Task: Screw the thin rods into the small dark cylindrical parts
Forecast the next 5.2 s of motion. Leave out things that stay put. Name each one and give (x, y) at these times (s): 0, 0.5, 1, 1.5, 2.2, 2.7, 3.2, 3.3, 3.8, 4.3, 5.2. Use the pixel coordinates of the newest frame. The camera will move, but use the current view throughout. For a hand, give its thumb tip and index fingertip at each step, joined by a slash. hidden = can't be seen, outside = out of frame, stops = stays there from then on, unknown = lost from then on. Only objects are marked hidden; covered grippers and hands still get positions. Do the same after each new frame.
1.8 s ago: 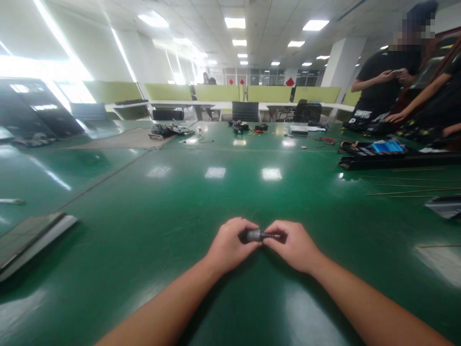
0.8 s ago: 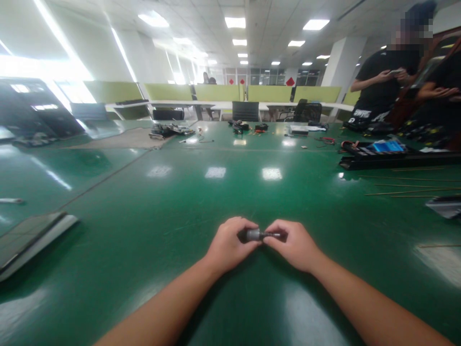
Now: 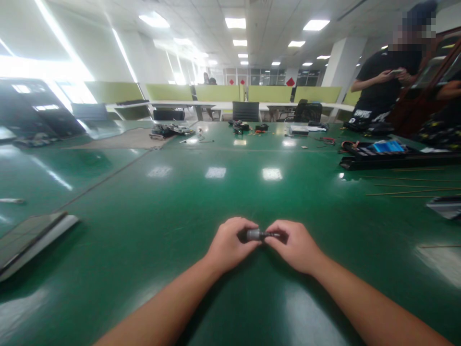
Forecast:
dark and silver cylindrical part with thin rod: (255, 235) (255, 234) (255, 233) (254, 233) (253, 231) (252, 231) (251, 229) (251, 228) (249, 228) (249, 227) (196, 208)
left hand: (258, 241)/(257, 231) (257, 240)/(257, 229) (256, 240)/(256, 229) (256, 239)/(256, 229) (254, 237)/(254, 227) (253, 236)/(253, 226) (251, 235)/(252, 225) (251, 234)/(251, 224) (250, 233)/(250, 222) (249, 233)/(250, 222) (210, 212)/(204, 208)

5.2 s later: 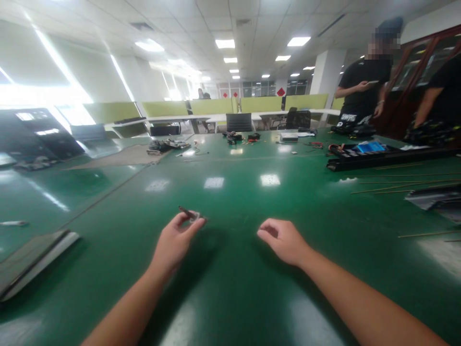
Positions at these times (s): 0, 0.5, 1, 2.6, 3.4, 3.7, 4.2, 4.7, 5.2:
dark and silver cylindrical part with thin rod: (192, 216) (147, 243) (51, 302) (51, 302) (155, 237) (173, 225) (247, 238) stops
right hand: (259, 233)/(259, 235) (257, 237)/(257, 239) (252, 252)/(248, 250) (254, 267)/(245, 256) (253, 269)/(246, 256) (255, 255)/(250, 247) (261, 249)/(255, 230) (261, 248)/(254, 238) (259, 247)/(254, 242)

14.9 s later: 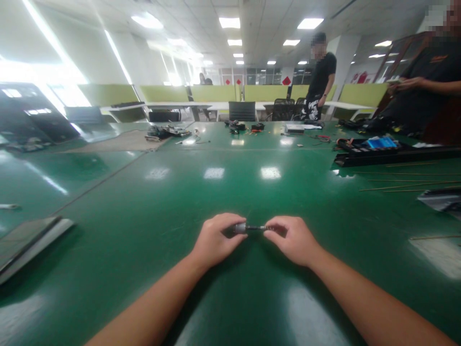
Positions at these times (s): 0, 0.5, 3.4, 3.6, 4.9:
dark and silver cylindrical part with thin rod: (243, 228) (243, 228) outside stops
left hand: (244, 234)/(246, 224) (244, 235)/(246, 224) (250, 253)/(256, 232) (259, 241)/(262, 234) unknown
right hand: (267, 233)/(264, 233) (267, 233)/(264, 233) (256, 245)/(252, 255) (261, 238)/(255, 252) (256, 241)/(251, 255)

